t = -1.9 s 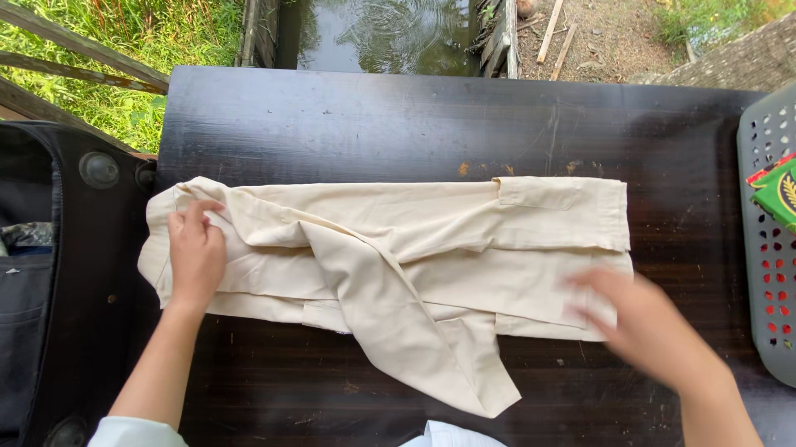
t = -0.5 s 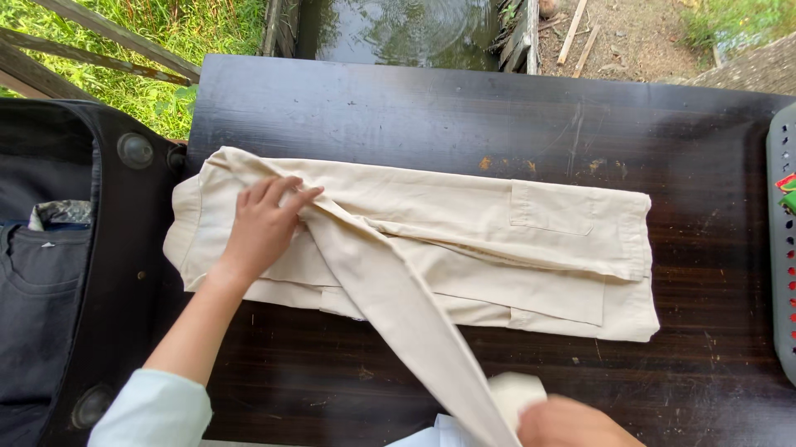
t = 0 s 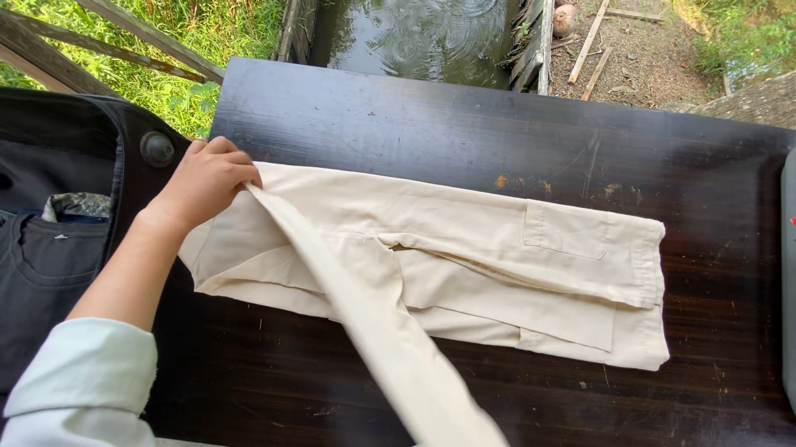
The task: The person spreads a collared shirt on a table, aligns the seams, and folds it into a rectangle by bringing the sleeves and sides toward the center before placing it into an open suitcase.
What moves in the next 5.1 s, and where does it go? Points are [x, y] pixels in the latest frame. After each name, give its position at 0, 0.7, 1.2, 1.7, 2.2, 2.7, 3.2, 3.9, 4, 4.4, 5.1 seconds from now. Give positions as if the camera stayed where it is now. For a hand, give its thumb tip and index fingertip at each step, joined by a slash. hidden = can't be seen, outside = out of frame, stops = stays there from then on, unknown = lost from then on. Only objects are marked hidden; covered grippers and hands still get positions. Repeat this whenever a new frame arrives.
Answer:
cream collared shirt: [417, 267] [423, 258] [427, 253] [433, 251] [439, 253] [434, 261] [408, 266] [399, 257] [371, 243] [359, 255] [360, 247]
left hand: [244, 186]/[257, 187] [225, 160]/[246, 157] [241, 163]/[226, 134] [315, 215]/[293, 206] [272, 196]/[270, 187] [321, 198]/[284, 161] [489, 400]/[514, 333] [470, 366]/[495, 343] [414, 349]/[438, 325] [383, 339]/[363, 312] [438, 307]/[434, 282]
right hand: [631, 409]/[609, 389] [602, 266]/[625, 241] [610, 272]/[636, 239] [589, 269]/[598, 234] [591, 271]/[599, 237] [580, 291]/[591, 247] [564, 314]/[585, 275] [562, 273]/[533, 277] [528, 261]/[499, 259] [487, 254]/[496, 250] [457, 292]/[448, 280]

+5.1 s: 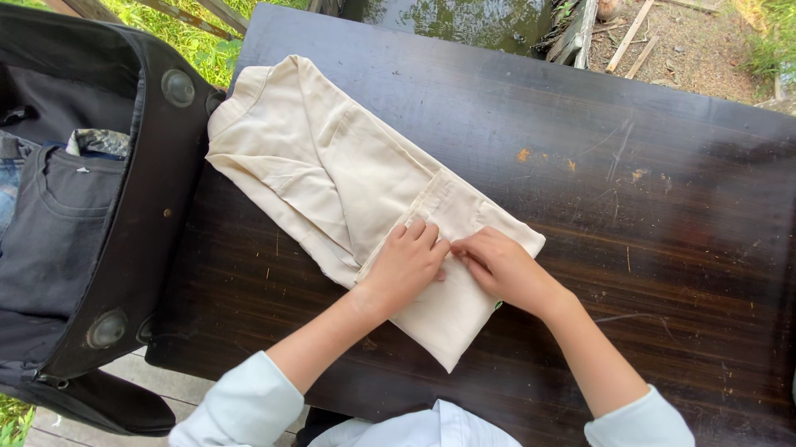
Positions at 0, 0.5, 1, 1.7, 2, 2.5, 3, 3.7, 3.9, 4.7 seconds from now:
cream collared shirt: [373, 209] [369, 198] [367, 210] [410, 231] [414, 232] [412, 234] [414, 233] [409, 168] [412, 165] [410, 184]
left hand: [443, 277]/[442, 252] [417, 247]/[420, 229] [451, 339]/[442, 278] [351, 391]/[373, 349] [360, 292]/[352, 278] [334, 319]/[356, 305] [350, 308]/[358, 302] [343, 170]/[345, 174] [347, 169]/[342, 169] [354, 230]/[332, 199]
right hand: [463, 263]/[456, 251] [461, 281]/[470, 269] [481, 268]/[487, 226] [486, 378]/[479, 338] [461, 293]/[465, 268] [498, 329]/[476, 309] [490, 315]/[473, 305] [476, 169]/[470, 174] [474, 162]/[475, 165] [477, 199]/[491, 183]

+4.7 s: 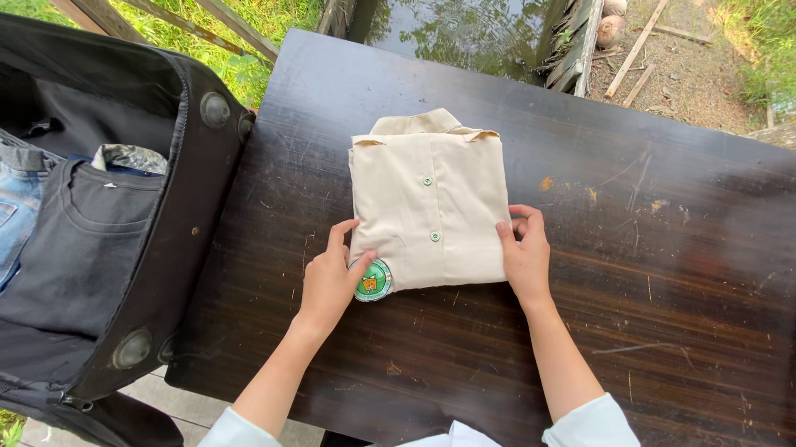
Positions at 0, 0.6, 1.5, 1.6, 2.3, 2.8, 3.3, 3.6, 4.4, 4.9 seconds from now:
cream collared shirt: [430, 207] [429, 202] [427, 273] [430, 285] [462, 306] [439, 308] [410, 306] [403, 293] [411, 281] [410, 296]
left hand: [374, 254]/[351, 222] [435, 241]/[406, 189] [422, 285]/[408, 228] [425, 299]/[414, 239] [342, 286]/[397, 286] [379, 248]/[376, 226] [368, 212]/[365, 207] [347, 201]/[346, 198] [477, 321]/[480, 311] [471, 357]/[476, 310]
right hand: [497, 224]/[511, 208] [432, 214]/[446, 174] [466, 254]/[479, 233] [475, 266]/[478, 242] [428, 367]/[387, 307] [505, 339]/[521, 296] [488, 258]/[496, 249] [475, 221]/[481, 226] [480, 343]/[478, 326] [466, 402]/[478, 400]

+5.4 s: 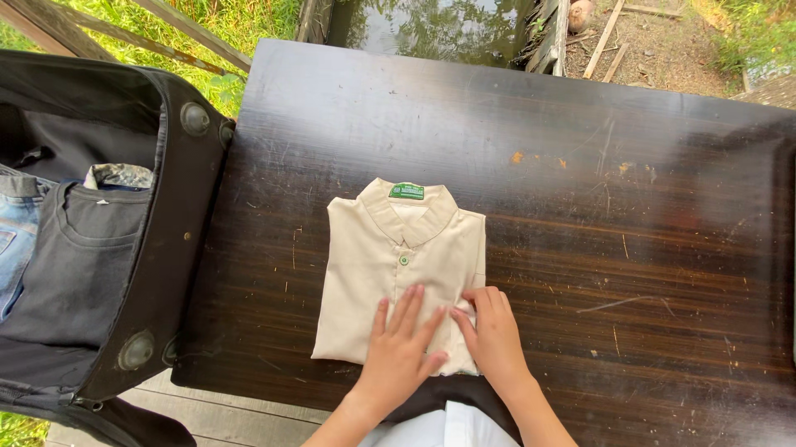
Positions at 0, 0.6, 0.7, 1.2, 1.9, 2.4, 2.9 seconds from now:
cream collared shirt: [402, 279] [414, 287] [417, 289] [306, 312] [162, 266] [139, 272] [130, 273]
left hand: [439, 352]/[436, 304] [370, 298]/[346, 283] [369, 300]/[344, 277] [246, 324]/[241, 270] [116, 300]/[94, 287] [160, 306]/[119, 282] [202, 319]/[203, 290]
right hand: [457, 314]/[467, 298] [458, 304]/[479, 293] [460, 305]/[484, 282] [367, 308]/[360, 255] [182, 298]/[202, 245] [149, 338]/[195, 281] [155, 374]/[150, 311]

